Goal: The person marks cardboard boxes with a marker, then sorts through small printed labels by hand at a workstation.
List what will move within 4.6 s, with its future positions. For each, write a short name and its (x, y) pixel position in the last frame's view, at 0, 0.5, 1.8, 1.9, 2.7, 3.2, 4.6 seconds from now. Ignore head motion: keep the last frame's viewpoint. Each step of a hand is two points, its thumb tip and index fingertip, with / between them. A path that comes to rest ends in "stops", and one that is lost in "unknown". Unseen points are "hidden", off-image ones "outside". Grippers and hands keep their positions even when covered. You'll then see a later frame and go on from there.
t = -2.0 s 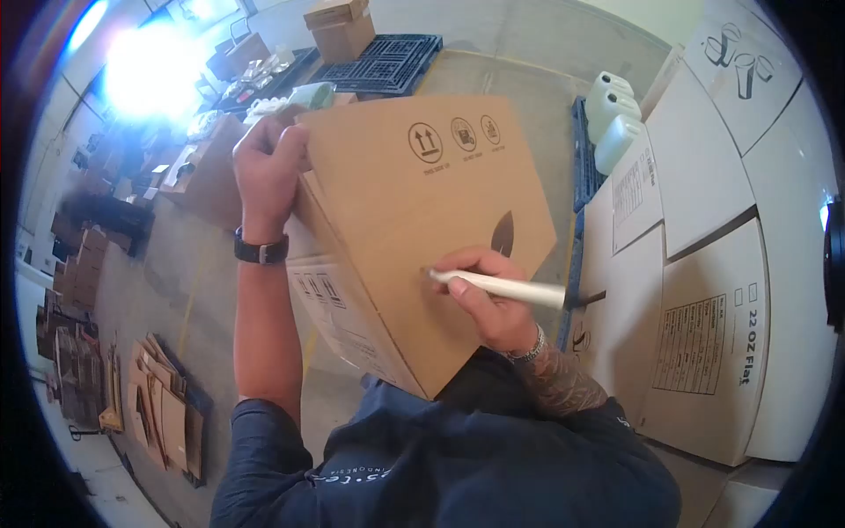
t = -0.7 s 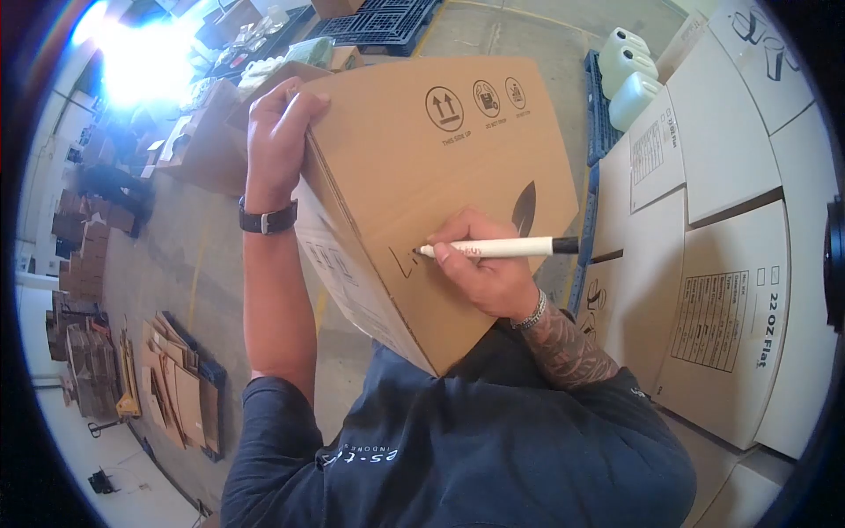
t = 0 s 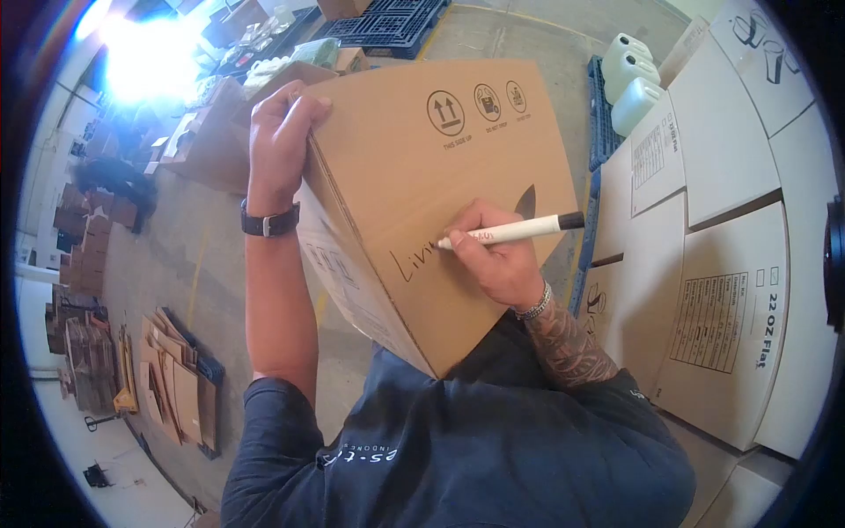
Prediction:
white marker with black cap: (510, 231) (518, 222) (534, 197) (533, 199) (551, 191) (549, 183) (556, 169)
left hand: (317, 99)/(323, 110) (314, 103)/(317, 118) (304, 111)/(312, 118) (299, 111)/(306, 118) (292, 118)/(301, 114) (291, 117)/(303, 106) (291, 120)/(302, 107)
right hand: (451, 239)/(456, 245) (459, 240)/(464, 246) (490, 195)/(495, 206) (488, 195)/(494, 207) (515, 188)/(511, 190) (509, 183)/(508, 190) (521, 170)/(523, 180)

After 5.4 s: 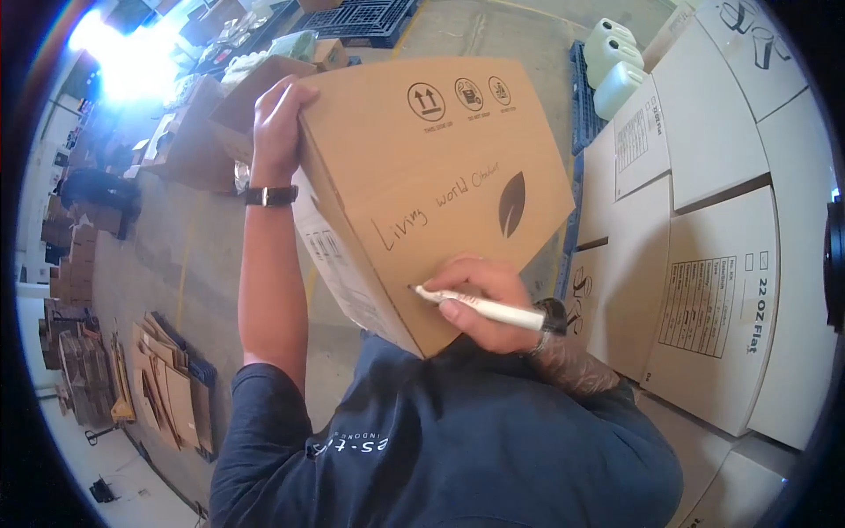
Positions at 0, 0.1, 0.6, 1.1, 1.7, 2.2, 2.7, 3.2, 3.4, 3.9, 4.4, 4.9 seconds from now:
large open cardboard box with leaf logo: (422, 198) (433, 199) (440, 197) (435, 195) (431, 200) (431, 203) (431, 205) (430, 205) (428, 205) (424, 207) (419, 207) (356, 196)
white marker with black cap: (488, 309) (495, 308) (509, 281) (509, 271) (516, 268) (519, 262) (524, 248) (528, 238) (527, 235) (534, 225) (538, 221) (735, 370)
left hand: (306, 88)/(311, 98) (327, 78)/(334, 88) (340, 72)/(349, 83) (334, 76)/(343, 86) (328, 79)/(336, 88) (324, 81)/(332, 94) (319, 88)/(327, 92) (313, 90)/(321, 93) (313, 90)/(321, 94) (304, 90)/(313, 91) (300, 94)/(310, 97) (346, 157)/(325, 158)
right hand: (447, 295)/(442, 283) (441, 301)/(436, 289) (453, 280)/(456, 282) (453, 270)/(458, 277) (469, 262)/(475, 270) (470, 258)/(479, 266) (475, 247)/(488, 256) (482, 234)/(495, 245) (480, 231)/(495, 243) (487, 221)/(502, 233) (498, 217)/(508, 227) (694, 457)/(747, 488)

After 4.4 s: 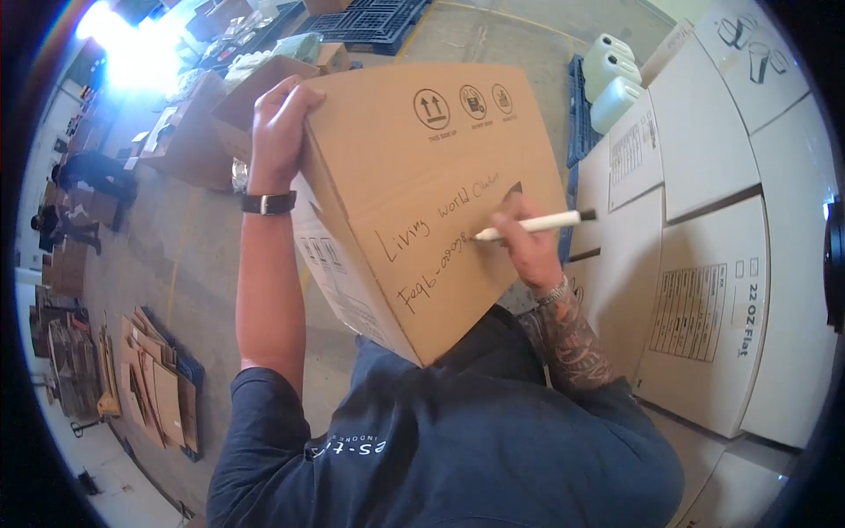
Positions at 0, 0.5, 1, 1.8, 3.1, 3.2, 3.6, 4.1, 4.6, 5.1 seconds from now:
large open cardboard box with leaf logo: (420, 206) (374, 197) (295, 275) (257, 215) (305, 141) (307, 143) (310, 124) (320, 112) stops
white marker with black cap: (533, 224) (728, 335) (417, 131) (192, 135) outside outside outside outside (351, 44) (341, 49)
left hand: (312, 91)/(321, 95) (351, 155)/(330, 155) (254, 268)/(242, 271) (216, 233)/(211, 239) (354, 154)/(348, 151) (357, 155)/(347, 152) (353, 99)/(341, 108) (340, 38)/(329, 40) (339, 49)/(326, 47) (342, 53)/(325, 53)
right hand: (496, 219)/(504, 230) (696, 428)/(758, 438) (473, 474)/(152, 419) (123, 187)/(105, 188) outside outside/(484, 1) outside outside (344, 45)/(343, 48) (333, 49)/(332, 52)

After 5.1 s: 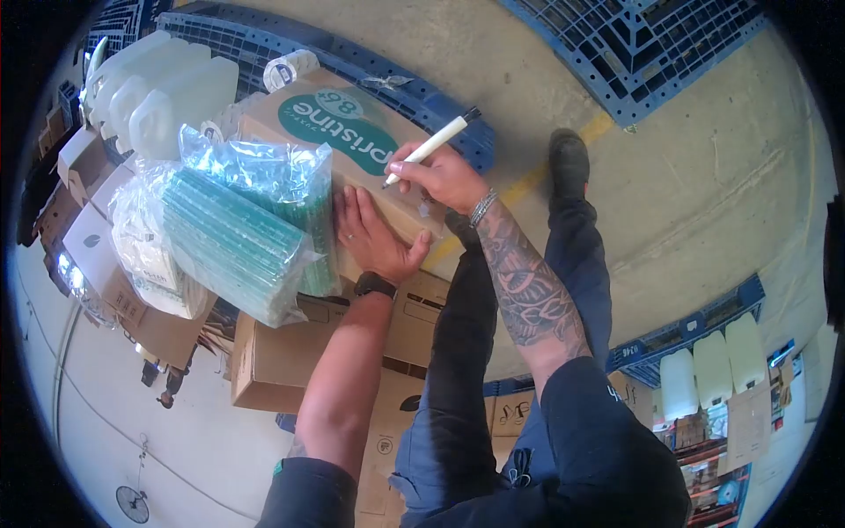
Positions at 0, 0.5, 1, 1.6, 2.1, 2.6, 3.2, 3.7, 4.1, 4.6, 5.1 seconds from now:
white marker with black cap: (432, 145) (435, 138) (438, 135) (439, 127) (454, 135) (455, 129) (460, 127) (461, 130) (471, 131) (474, 132) (459, 153)
right hand: (394, 167)/(390, 173) (399, 165)/(396, 169) (404, 160)/(402, 164) (409, 150)/(409, 158) (422, 148)/(420, 156) (425, 149)/(426, 155) (430, 143)/(430, 150) (430, 143)/(430, 153) (438, 140)/(437, 148) (441, 142)/(440, 149) (421, 170)/(422, 174)

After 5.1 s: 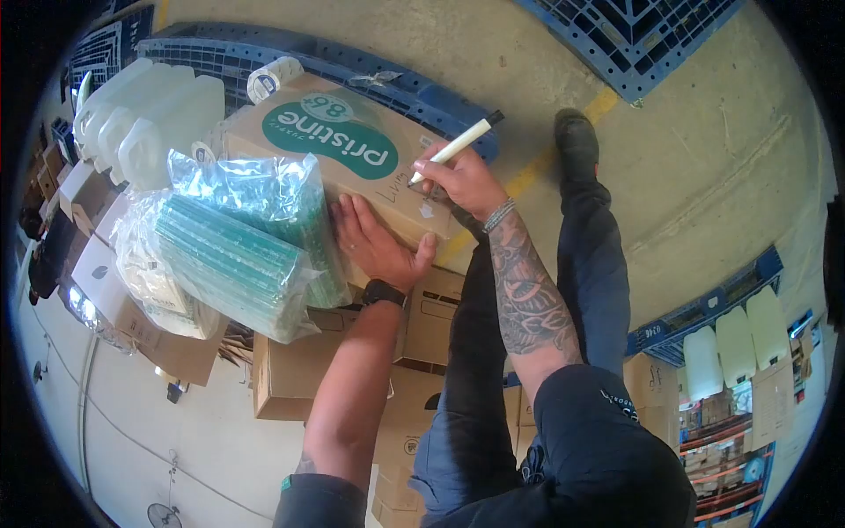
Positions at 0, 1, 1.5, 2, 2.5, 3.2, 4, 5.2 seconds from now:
white marker with black cap: (457, 145) (461, 135) (465, 132) (473, 127) (511, 135) (478, 161) (462, 163) (466, 147)
right hand: (419, 168)/(420, 171) (428, 157)/(429, 163) (430, 153)/(432, 160) (441, 146)/(442, 154) (468, 132)/(463, 134) (446, 177)/(442, 181) (427, 186)/(426, 193) (435, 177)/(437, 182)

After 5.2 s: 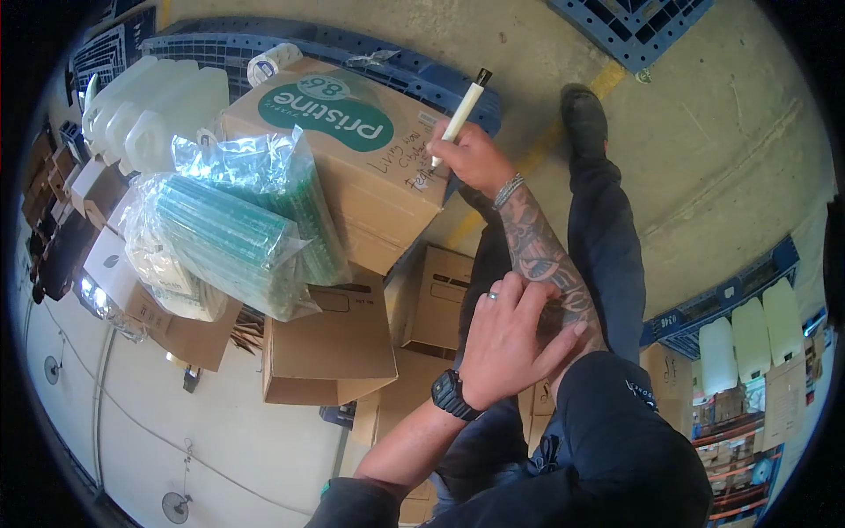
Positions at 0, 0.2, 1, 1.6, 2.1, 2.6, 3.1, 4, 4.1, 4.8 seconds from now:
white marker with black cap: (461, 117) (469, 114) (472, 113) (475, 111) (479, 108) (486, 110) (505, 78) (524, 240) (538, 272) (745, 327)
left hand: (575, 327)/(551, 294) (563, 320)/(541, 286) (446, 252)/(375, 211) (450, 250)/(377, 209) (453, 251)/(376, 210) (454, 251)/(376, 211) (380, 213)/(336, 202) (514, 381)/(508, 366) (522, 390)/(518, 377) (575, 403)/(566, 391)
right hand: (429, 148)/(432, 154) (432, 142)/(434, 150) (437, 137)/(440, 142) (441, 131)/(444, 138) (445, 128)/(449, 137) (451, 125)/(452, 136) (464, 74)/(470, 70) (501, 251)/(510, 229) (514, 279)/(520, 260) (730, 332)/(733, 316)

